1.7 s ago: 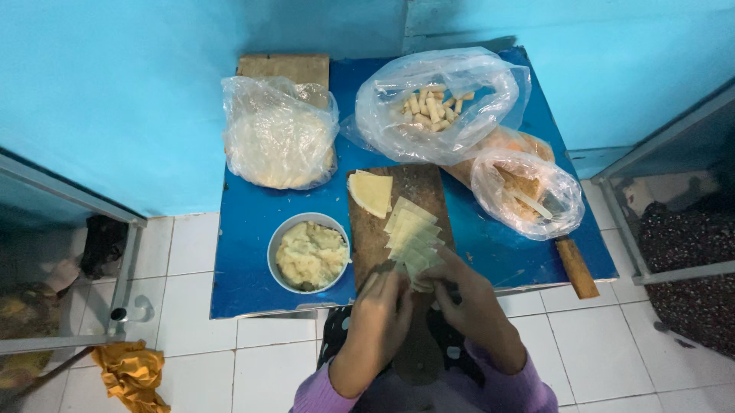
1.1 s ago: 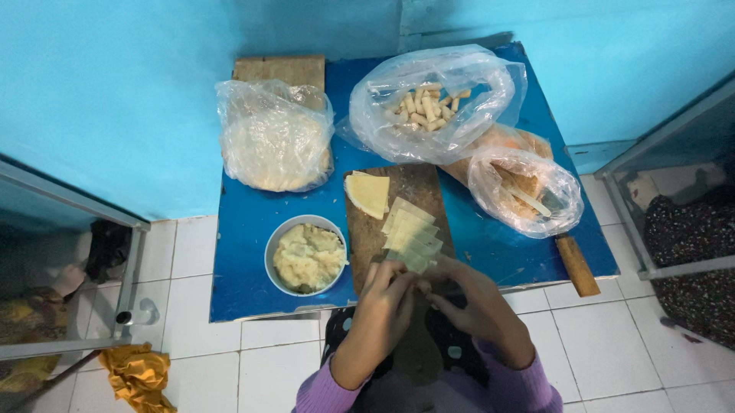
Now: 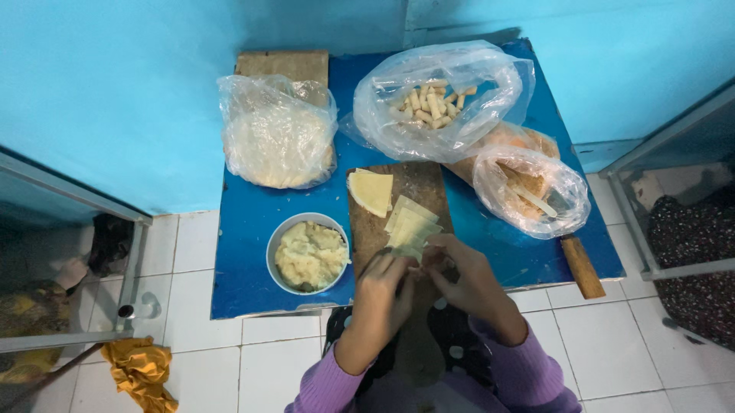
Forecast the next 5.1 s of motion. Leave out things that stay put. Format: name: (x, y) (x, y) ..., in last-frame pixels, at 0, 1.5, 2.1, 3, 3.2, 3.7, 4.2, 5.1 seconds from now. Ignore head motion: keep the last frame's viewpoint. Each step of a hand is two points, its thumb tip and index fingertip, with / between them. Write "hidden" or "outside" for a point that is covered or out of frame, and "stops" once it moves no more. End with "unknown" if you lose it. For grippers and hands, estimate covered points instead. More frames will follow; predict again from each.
clear plastic spoon: (533, 200) (533, 200) (533, 200) hidden hidden (539, 197) (539, 199) (435, 264)
thin triangular pastry wrapper: (417, 260) (410, 253) (413, 243) hidden hidden hidden hidden hidden
left hand: (408, 278)/(413, 267) (402, 267)/(402, 259) (397, 267)/(395, 242) (418, 290)/(409, 263) (416, 293)/(405, 264) (406, 282)/(395, 275) (406, 271)/(400, 258) (395, 277)/(385, 248)
right hand: (430, 270)/(430, 243) (419, 261)/(416, 244) (430, 248)/(436, 225) (485, 203)/(495, 178) (525, 193)/(565, 157) (547, 205)/(566, 190) (572, 204)/(588, 191) (477, 277)/(491, 262)

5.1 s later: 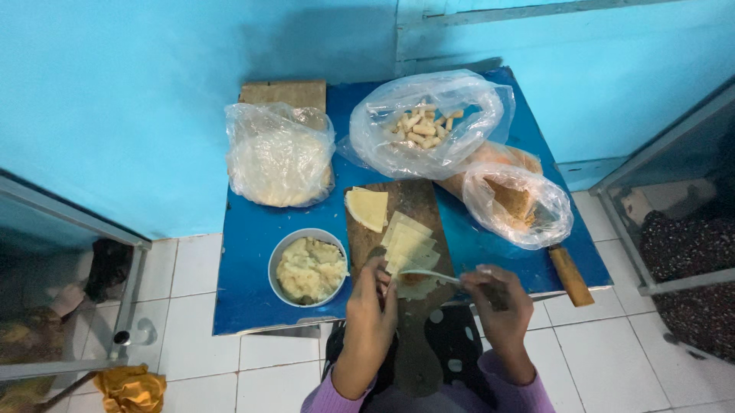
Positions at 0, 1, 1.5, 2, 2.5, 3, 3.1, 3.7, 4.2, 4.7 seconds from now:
clear plastic spoon: (430, 274) (549, 224) (513, 206) stops
thin triangular pastry wrapper: (415, 285) (418, 286) (417, 282) (417, 283) (412, 280) (412, 276) (412, 276) (409, 274) (409, 269) (405, 263)
left hand: (391, 286)/(382, 258) (399, 282)/(393, 254) (401, 287)/(400, 270) (402, 292)/(405, 281) (403, 290)/(402, 278) (409, 297)/(408, 280) (407, 294)/(408, 282) (401, 289)/(405, 278) (399, 286)/(406, 276) (399, 277)/(399, 266)
right hand: (470, 286)/(483, 271) (575, 232)/(597, 227) (434, 284)/(444, 256) (426, 281)/(440, 251) (414, 298)/(422, 273) (423, 287)/(432, 258) (423, 291)/(431, 264) (418, 288)/(418, 268) (418, 283)/(418, 258) (413, 279)/(407, 256)

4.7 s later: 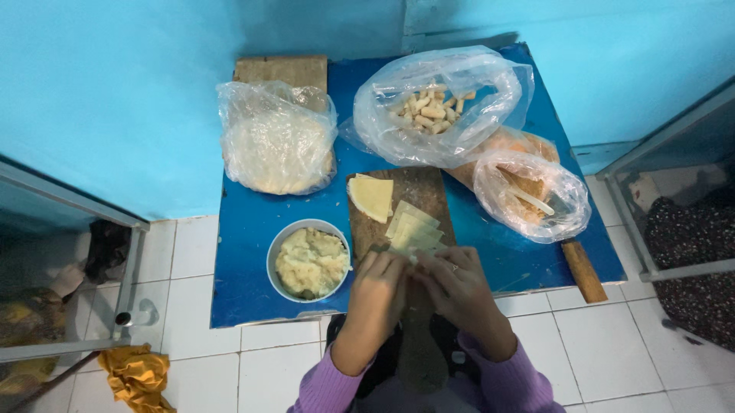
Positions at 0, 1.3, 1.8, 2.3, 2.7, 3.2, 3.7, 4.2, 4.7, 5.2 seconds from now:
clear plastic spoon: (531, 200) (531, 200) (533, 200) (535, 200) (539, 201) (563, 226) (433, 269) (436, 268) (577, 206) (533, 206)
thin triangular pastry wrapper: hidden hidden (432, 262) (432, 262) (426, 271) (422, 282) (417, 279) (420, 279) stops
left hand: (405, 274)/(406, 263) (429, 279)/(411, 239) (410, 270)/(395, 244) (407, 262)/(396, 263) (404, 274)/(396, 255) (403, 290)/(397, 270) (393, 284)/(387, 262) (394, 282)/(388, 260) (403, 282)/(401, 272) (403, 287)/(404, 280)
right hand: (420, 276)/(415, 253) (437, 280)/(439, 234) (526, 192)/(574, 144) (547, 204)/(557, 186) (558, 207)/(568, 188) (606, 241)/(621, 226) (472, 282)/(483, 264) (477, 283)/(492, 267) (616, 222)/(633, 219) (434, 286)/(440, 261)

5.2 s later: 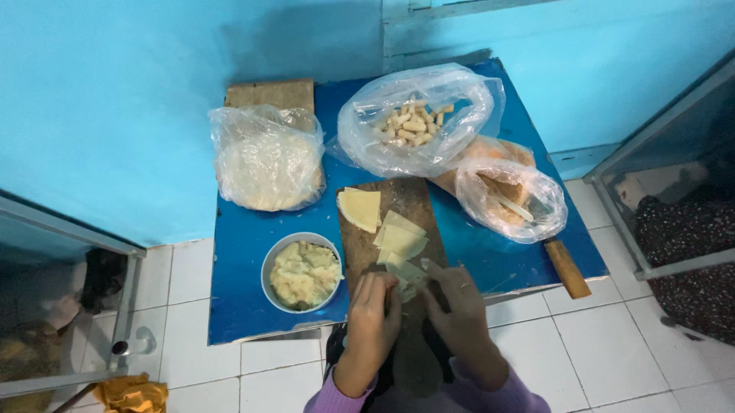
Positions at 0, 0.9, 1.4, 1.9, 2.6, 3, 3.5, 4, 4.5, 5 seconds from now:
thin triangular pastry wrapper: (409, 278) (397, 278) (397, 275) (397, 274) (392, 269) (388, 266) (386, 258) (399, 253) hidden hidden
left hand: (392, 291)/(392, 284) (390, 293)/(389, 277) (398, 309)/(394, 285) (387, 296)/(392, 284) (386, 292)/(391, 281) (384, 279)/(387, 269) (383, 270)/(382, 260) (397, 277)/(377, 241) (404, 279)/(392, 252) (389, 265)/(373, 253)
right hand: (422, 289)/(426, 264) (405, 293)/(406, 270) (409, 289)/(408, 266) (411, 288)/(409, 275) (408, 283)/(398, 256) (402, 287)/(391, 265) (403, 271)/(388, 254) (415, 260)/(419, 224) (452, 259)/(441, 226) (518, 215)/(537, 189)

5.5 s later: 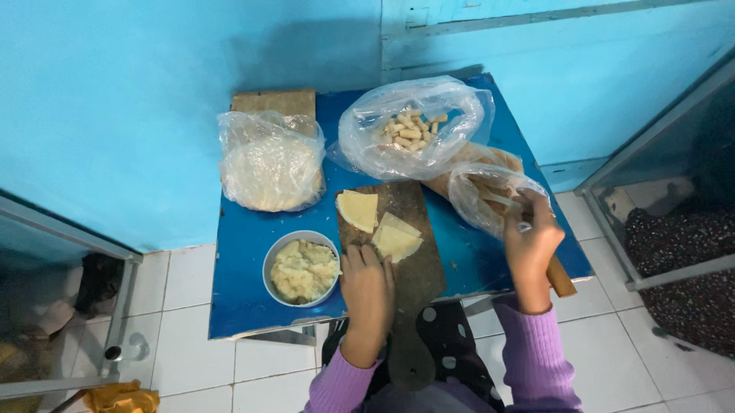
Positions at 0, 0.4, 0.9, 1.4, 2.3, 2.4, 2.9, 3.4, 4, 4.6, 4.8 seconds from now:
clear plastic spoon: (501, 200) (502, 205) (532, 220) (412, 282) (456, 258) (503, 234) (498, 214) stops
thin triangular pastry wrapper: (396, 242) (398, 243) (400, 275) (394, 288) (392, 287) (393, 286) (393, 287) (391, 286) (386, 280) stops
left hand: (389, 259)/(372, 257) (388, 256)/(379, 251) (386, 285)/(382, 269) (373, 295)/(366, 271) (373, 293)/(367, 270) (373, 291)/(366, 269) (376, 296)/(376, 280) (377, 296)/(376, 285) (377, 301)/(378, 289) (375, 302)/(377, 290) (372, 296)/(375, 288)
right hand: (514, 205)/(523, 192) (514, 209)/(520, 195) (562, 230)/(582, 217) (444, 282)/(451, 264) (492, 264)/(505, 252) (543, 246)/(553, 238) (423, 292)/(430, 270) (409, 291)/(413, 257) (391, 306)/(393, 273) (389, 304)/(391, 279) (391, 289)/(388, 263)

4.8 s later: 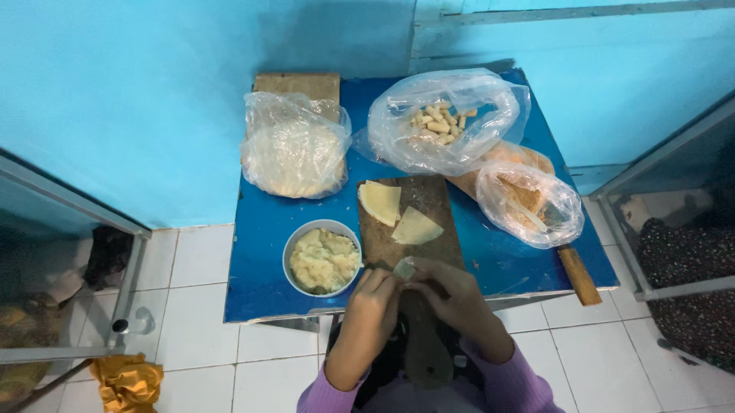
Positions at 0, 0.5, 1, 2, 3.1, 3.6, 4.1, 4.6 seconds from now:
clear plastic spoon: (532, 217) (532, 217) (532, 217) (532, 217) hidden (541, 216) (538, 209) (554, 230)
thin triangular pastry wrapper: (404, 271) (402, 269) (404, 265) (397, 251) hidden hidden hidden hidden
thin triangular pastry wrapper: (416, 228) (416, 228) (416, 228) (416, 228) (416, 228) (422, 227) (425, 274) (418, 277)
left hand: (396, 291)/(399, 284) (397, 296)/(400, 282) (393, 284)/(397, 275) (395, 268)/(391, 242) (417, 246)/(401, 230) (408, 236)/(402, 213) (414, 284)/(413, 268) (404, 284)/(401, 270)
right hand: (413, 285)/(413, 259) (412, 293)/(406, 263) (414, 275)/(408, 251) (410, 266)/(398, 240) (536, 196)/(563, 164) (545, 218)/(558, 200) (546, 215)/(555, 199) (591, 242)/(617, 225)

